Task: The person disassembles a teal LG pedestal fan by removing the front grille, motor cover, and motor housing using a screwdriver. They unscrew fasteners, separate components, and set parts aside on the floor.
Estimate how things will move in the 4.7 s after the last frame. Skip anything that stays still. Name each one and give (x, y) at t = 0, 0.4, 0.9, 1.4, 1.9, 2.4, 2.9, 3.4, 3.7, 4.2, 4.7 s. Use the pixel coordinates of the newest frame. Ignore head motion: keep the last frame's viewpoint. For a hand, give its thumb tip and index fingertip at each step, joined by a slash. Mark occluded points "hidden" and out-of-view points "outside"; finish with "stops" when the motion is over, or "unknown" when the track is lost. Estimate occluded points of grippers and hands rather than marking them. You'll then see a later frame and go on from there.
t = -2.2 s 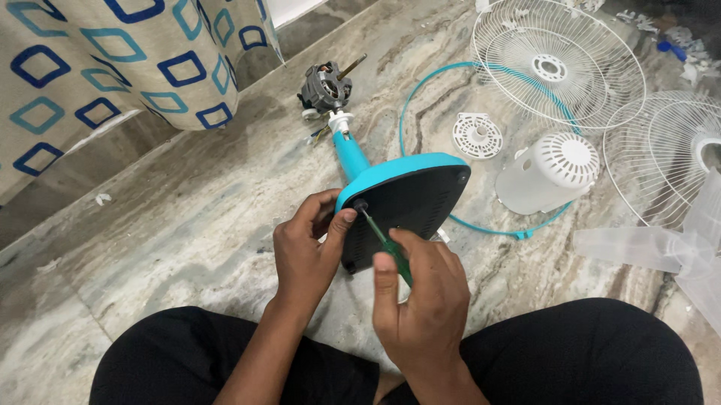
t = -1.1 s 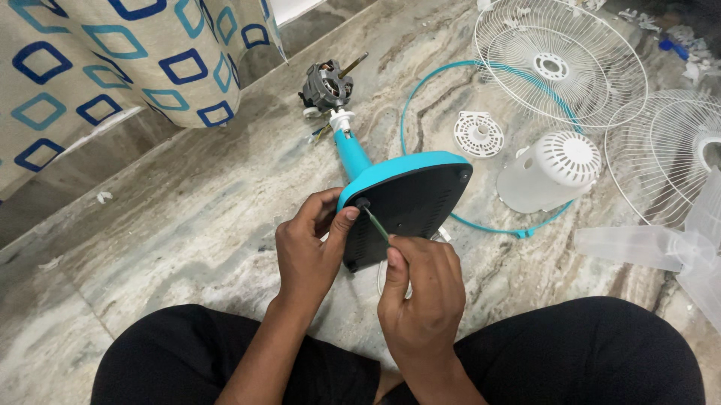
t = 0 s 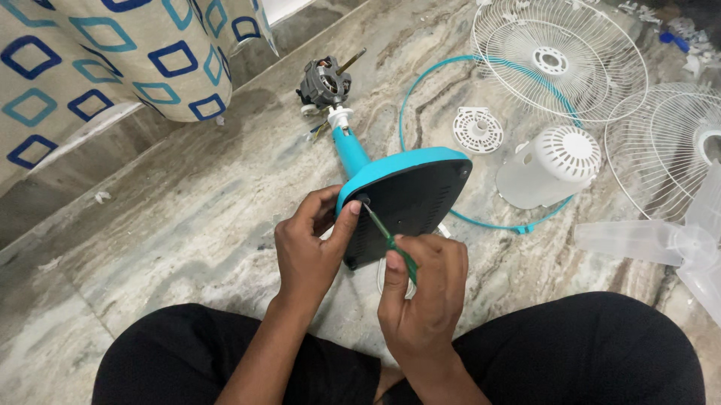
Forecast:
green-handled screwdriver: (392, 242) (377, 242) (397, 241) (391, 239) (385, 236) (387, 241) (391, 241) (393, 242) (391, 242) (394, 241) (386, 240)
right hand: (387, 251)/(399, 240) (370, 258)/(383, 256) (387, 256)/(407, 237) (390, 255)/(400, 243) (385, 256)/(392, 247) (384, 257)/(395, 246) (391, 255)/(403, 234) (394, 253)/(404, 243) (393, 254)/(400, 248) (398, 253)/(406, 246) (388, 258)/(389, 255)

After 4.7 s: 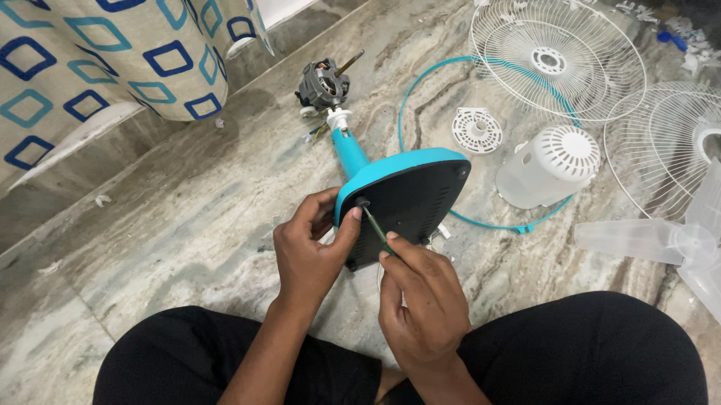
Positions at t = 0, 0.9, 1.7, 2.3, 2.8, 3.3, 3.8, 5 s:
green-handled screwdriver: (385, 240) (394, 244) (379, 249) (414, 241) (393, 234) (394, 233) (416, 232) (454, 228)
black rubber foot with screw: (363, 202) (363, 202) (363, 202) (363, 202) (362, 200) (363, 201) (372, 204) (407, 205)
left hand: (356, 209)/(343, 191) (350, 208)/(343, 191) (354, 207)/(343, 190) (344, 206)/(341, 187) (342, 208)/(340, 181) (340, 207)/(338, 180) (341, 207)/(335, 180) (354, 215)/(345, 169)
right hand: (387, 259)/(388, 256) (400, 249)/(407, 229) (373, 260)/(382, 253) (397, 231)/(407, 210) (353, 206)/(373, 193) (363, 209)/(367, 195) (367, 213)/(376, 197) (409, 212)/(408, 201)

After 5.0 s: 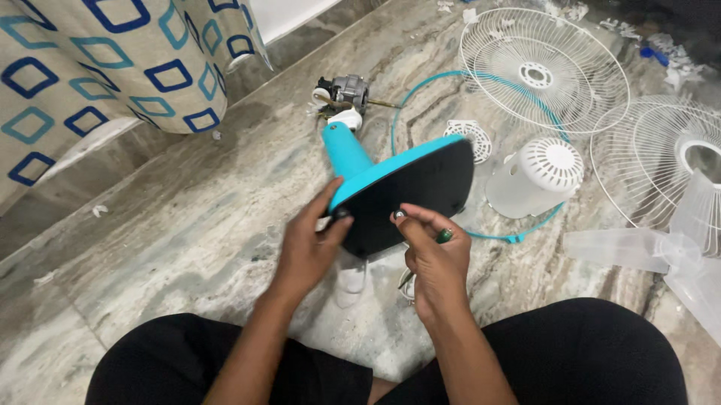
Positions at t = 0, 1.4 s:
green-handled screwdriver: (444, 236) (356, 265)
teal fan base with motor: (389, 186) (360, 198)
black rubber foot with screw: (399, 215) (317, 256)
left hand: (349, 224)/(340, 180) (307, 264)/(308, 262)
right hand: (401, 221)/(401, 210) (319, 262)/(322, 247)

